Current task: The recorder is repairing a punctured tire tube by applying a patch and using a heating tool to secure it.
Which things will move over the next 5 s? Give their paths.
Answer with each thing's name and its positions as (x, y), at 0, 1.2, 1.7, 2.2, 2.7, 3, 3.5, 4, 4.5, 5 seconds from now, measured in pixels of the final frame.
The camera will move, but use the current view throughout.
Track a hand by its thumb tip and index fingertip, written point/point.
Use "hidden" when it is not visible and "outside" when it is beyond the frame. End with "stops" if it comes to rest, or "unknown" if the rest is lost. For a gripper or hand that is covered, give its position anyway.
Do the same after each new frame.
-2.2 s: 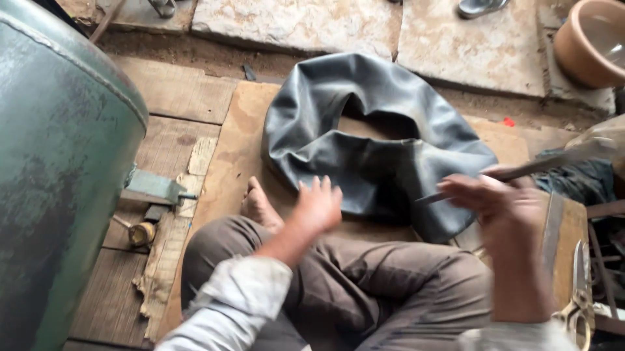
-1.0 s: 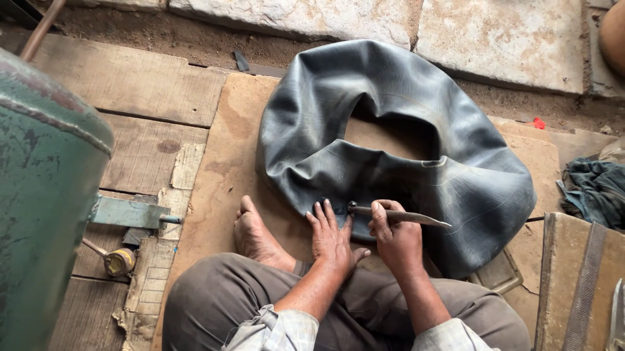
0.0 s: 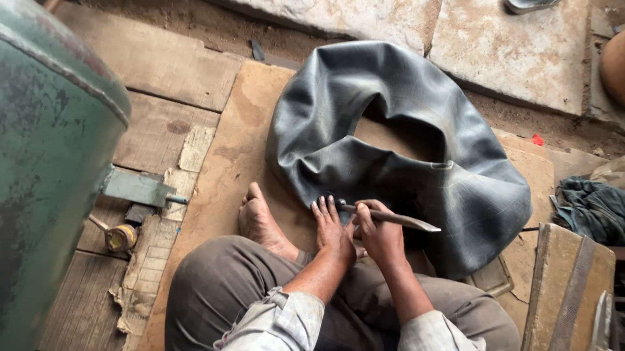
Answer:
long metal tire lever with a knobbed end: (387, 216) (401, 219) (413, 230) (407, 229) (396, 217) (394, 227) (409, 222) (410, 235) (398, 220) (416, 234)
right hand: (359, 206)/(355, 207) (366, 206)/(361, 207) (370, 203)/(362, 203) (373, 203)/(365, 203) (364, 205)/(360, 208) (371, 207)/(364, 209) (371, 205)/(365, 207) (376, 205)/(368, 205) (371, 207)/(366, 209) (376, 204)/(367, 207)

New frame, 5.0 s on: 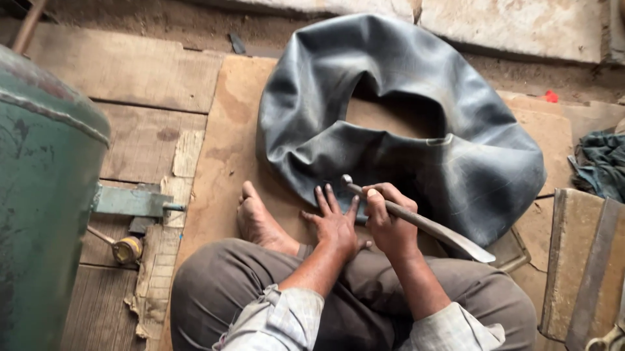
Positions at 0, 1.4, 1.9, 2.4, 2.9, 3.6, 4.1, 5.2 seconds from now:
long metal tire lever with a knobbed end: (414, 218) (408, 222) (389, 218) (403, 215) (398, 223) (403, 222) (391, 217) (388, 211)

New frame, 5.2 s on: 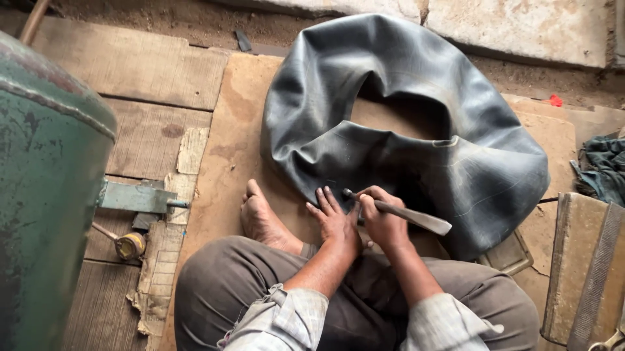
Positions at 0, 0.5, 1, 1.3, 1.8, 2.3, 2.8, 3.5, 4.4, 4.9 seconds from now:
long metal tire lever with a knobbed end: (394, 210) (412, 212) (402, 218) (412, 216) (410, 217) (404, 220) (395, 208) (388, 216) (407, 223) (389, 216)

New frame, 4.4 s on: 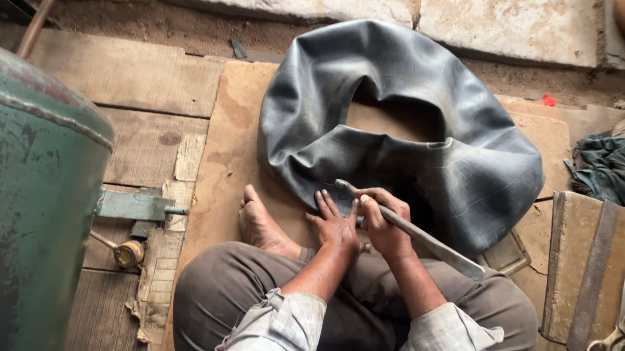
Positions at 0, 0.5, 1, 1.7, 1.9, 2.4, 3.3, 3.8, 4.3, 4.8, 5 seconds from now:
long metal tire lever with a knobbed end: (404, 225) (386, 219) (400, 220) (393, 219) (395, 220) (395, 210) (405, 226) (392, 209) (403, 201) (421, 207) (415, 201)
right hand: (365, 199)/(355, 195) (359, 200)/(352, 198) (363, 199)/(356, 198) (362, 200)/(356, 199) (364, 199)/(357, 196) (360, 198)/(354, 199) (366, 195)/(359, 193) (362, 195)/(356, 197) (409, 193)/(383, 162) (437, 186)/(430, 196) (450, 191)/(426, 197)

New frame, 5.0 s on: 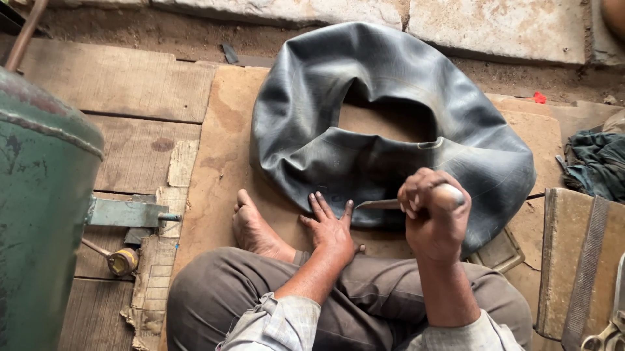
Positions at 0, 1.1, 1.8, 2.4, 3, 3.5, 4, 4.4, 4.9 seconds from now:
long metal tire lever with a knobbed end: (406, 203) (372, 197) (386, 195) (376, 199) (379, 196) (375, 195) (373, 196) (386, 197) (390, 201)
right hand: (440, 191)/(418, 198) (406, 184)/(389, 204) (428, 188)/(403, 209) (425, 195)/(400, 215) (418, 187)/(398, 210) (415, 189)/(396, 210) (409, 176)/(394, 196) (419, 176)/(414, 205) (422, 179)/(416, 205)

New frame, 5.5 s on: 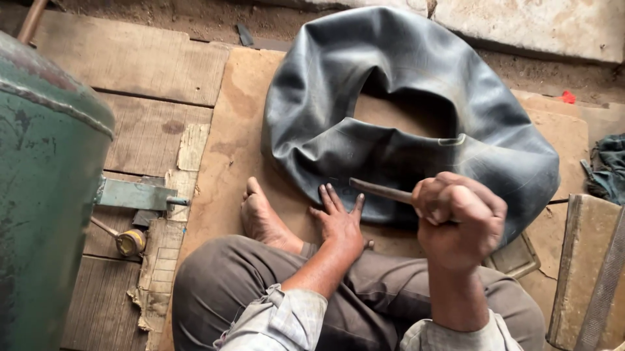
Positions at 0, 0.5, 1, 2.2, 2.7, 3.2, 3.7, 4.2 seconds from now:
long metal tire lever with a knobbed end: (412, 198) (400, 200) (400, 197) (404, 186) (391, 198) (391, 195) (390, 194) (383, 193)
right hand: (460, 189)/(437, 201) (443, 190)/(431, 213) (438, 187)/(423, 196) (440, 158)/(428, 172) (429, 197)/(415, 215) (430, 194)/(416, 210) (435, 191)/(423, 209) (439, 189)/(421, 205)

